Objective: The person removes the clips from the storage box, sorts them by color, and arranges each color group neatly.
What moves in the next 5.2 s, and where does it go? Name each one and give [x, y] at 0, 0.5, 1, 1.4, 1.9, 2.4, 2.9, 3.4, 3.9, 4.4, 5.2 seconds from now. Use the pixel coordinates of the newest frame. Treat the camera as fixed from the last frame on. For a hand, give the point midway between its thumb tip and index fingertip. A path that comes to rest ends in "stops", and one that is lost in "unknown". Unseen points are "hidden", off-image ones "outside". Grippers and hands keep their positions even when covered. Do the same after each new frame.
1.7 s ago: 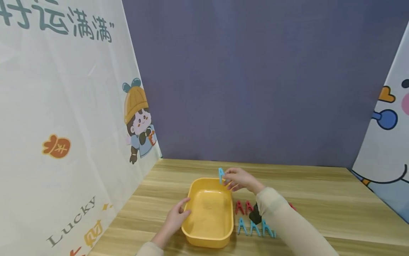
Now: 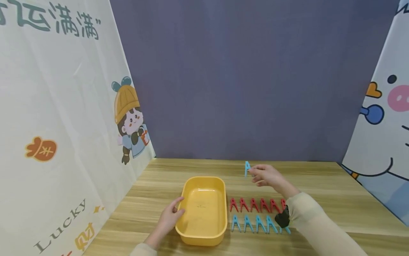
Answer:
light blue plastic clip: [247, 168] [253, 167] [261, 168] [265, 169] [271, 173] [279, 180] [283, 185] [286, 190] [288, 194] [291, 198] [294, 210]
right hand: [251, 171] [259, 169] [266, 170] [270, 172] [276, 175] [284, 183] [288, 187] [290, 193] [292, 197] [295, 201] [298, 214]

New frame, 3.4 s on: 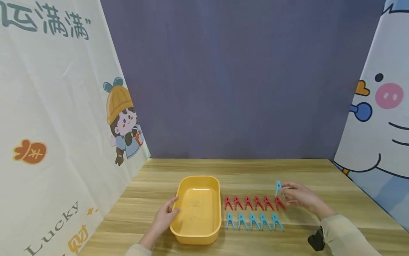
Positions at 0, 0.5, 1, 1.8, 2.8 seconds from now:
light blue plastic clip: [279, 188] [281, 191] [283, 195] [286, 207] [288, 220]
right hand: [282, 191] [285, 194] [287, 198] [290, 211] [293, 224]

